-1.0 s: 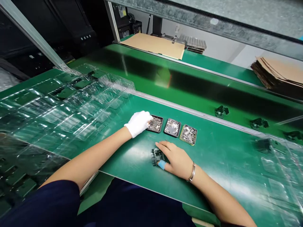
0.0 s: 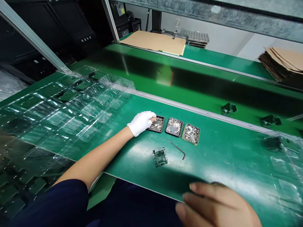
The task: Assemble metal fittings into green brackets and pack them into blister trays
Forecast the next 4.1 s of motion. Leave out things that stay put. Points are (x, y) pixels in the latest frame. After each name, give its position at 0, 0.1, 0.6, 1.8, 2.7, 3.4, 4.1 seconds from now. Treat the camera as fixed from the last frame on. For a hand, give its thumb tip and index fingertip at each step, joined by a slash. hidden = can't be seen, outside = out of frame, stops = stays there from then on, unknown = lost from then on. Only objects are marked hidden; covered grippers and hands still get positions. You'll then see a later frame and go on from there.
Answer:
left hand: (154, 119)/(154, 121) (153, 120)/(154, 121) (153, 118)/(152, 121) (161, 140)/(159, 141) (161, 162)/(157, 142) (162, 163)/(162, 152) (161, 154)/(165, 148)
right hand: (180, 211)/(168, 212) (180, 206)/(166, 202) (169, 180)/(159, 171) (159, 143)/(162, 140) (172, 147)/(172, 148) (167, 156)/(166, 158) (167, 154)/(166, 154)

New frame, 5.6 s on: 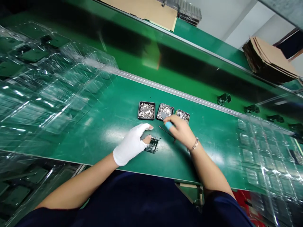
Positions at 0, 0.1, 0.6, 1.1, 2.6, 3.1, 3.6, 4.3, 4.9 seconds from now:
green plastic bracket: (151, 144) (152, 145) (152, 145) (152, 145) (153, 148) (152, 147) (148, 140) stops
black hex key: (162, 129) (162, 129) (162, 129) (162, 129) (162, 129) (162, 129) (163, 131) (156, 131) (156, 133)
left hand: (150, 135)/(152, 129) (148, 132)/(150, 126) (147, 130)/(149, 127) (158, 133)/(155, 138) (151, 141)/(151, 144) (152, 140)/(152, 139) (146, 147)/(147, 132) (143, 144)/(144, 130) (145, 145)/(145, 131)
right hand: (167, 125)/(162, 123) (172, 117)/(168, 117) (171, 114)/(169, 115) (160, 136)/(159, 137) (160, 145)/(154, 143) (161, 143)/(156, 141) (167, 131)/(164, 130) (164, 139)/(156, 137) (163, 140)/(158, 139)

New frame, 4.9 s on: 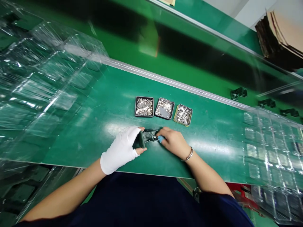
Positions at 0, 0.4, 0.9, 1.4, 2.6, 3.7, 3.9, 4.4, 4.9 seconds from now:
green plastic bracket: (146, 137) (149, 140) (152, 141) (156, 140) (156, 140) (155, 140) (155, 140) (151, 143) (151, 147)
black hex key: (156, 131) (177, 131) stops
left hand: (144, 144)/(144, 129) (146, 149)/(144, 131) (151, 148)/(155, 131) (152, 140)/(154, 125) (147, 159)/(143, 163) (152, 135)/(156, 127) (152, 135)/(157, 130) (147, 138)/(154, 133) (154, 134)/(152, 135)
right hand: (163, 137)/(158, 136) (159, 137)/(158, 138) (178, 122)/(172, 121) (183, 114)/(181, 114) (155, 166)/(158, 164) (162, 133)/(159, 134) (160, 133)/(157, 134) (167, 123)/(163, 122) (161, 134)/(159, 134)

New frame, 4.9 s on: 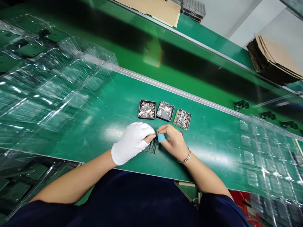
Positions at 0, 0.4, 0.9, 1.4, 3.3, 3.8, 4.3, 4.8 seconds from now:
green plastic bracket: (151, 146) (151, 144) (151, 144) (153, 145) (214, 94) stops
green plastic bracket: (8, 63) (8, 63) (8, 63) (8, 63) outside (67, 116) (153, 143) (154, 145)
left hand: (155, 134)/(153, 136) (150, 139)/(155, 131) (153, 139)/(155, 134) (152, 136)/(153, 128) (3, 72)/(20, 57) (89, 128)/(79, 106) (139, 114)/(140, 115) (144, 107)/(143, 109)
right hand: (161, 134)/(159, 134) (159, 138)/(157, 139) (156, 139)/(155, 140) (155, 137)/(154, 132) unknown

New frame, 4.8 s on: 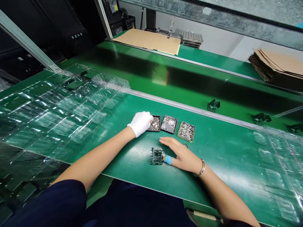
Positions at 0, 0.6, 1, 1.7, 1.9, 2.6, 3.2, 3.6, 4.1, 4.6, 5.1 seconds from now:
green plastic bracket: (157, 156) (156, 156) (156, 156) (156, 156) (153, 155) (155, 155) (159, 153) (157, 149) stops
left hand: (150, 121)/(149, 123) (162, 137)/(159, 142) (158, 137)/(156, 140) (156, 165)/(157, 145) (155, 159)/(158, 147) (156, 156)/(159, 145) (159, 153)/(161, 144) (157, 152)/(158, 141) (153, 144)/(151, 135) (152, 143)/(152, 137) (155, 159)/(157, 138)
right hand: (165, 159)/(159, 142) (163, 138)/(159, 139) (159, 140)/(158, 140) (166, 145)/(166, 147) (161, 155)/(159, 155) (163, 151)/(161, 151) (166, 151)/(161, 150) (189, 130)/(184, 129) (187, 131)/(184, 132) (174, 126)/(171, 127) (169, 138)/(168, 140)

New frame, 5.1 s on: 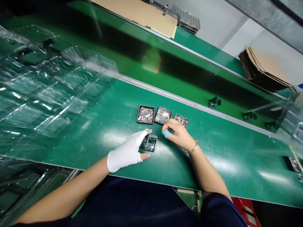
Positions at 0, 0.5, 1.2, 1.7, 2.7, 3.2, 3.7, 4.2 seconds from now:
black hex key: (175, 138) (175, 138) (175, 138) (175, 138) (165, 139) (161, 138) (161, 138) hidden
left hand: (149, 152)/(151, 131) (147, 150)/(152, 136) (150, 149)/(151, 139) (147, 141)/(145, 146) (147, 149)/(148, 135) (147, 150)/(148, 134) (147, 150)/(148, 136) (151, 151)/(151, 129)
right hand: (164, 131)/(162, 133) (157, 143)/(155, 144) (156, 142)/(152, 140) (155, 147)/(149, 146) (170, 141)/(165, 141) (165, 144)/(159, 143) (165, 147)/(159, 147) (158, 151)/(156, 149)

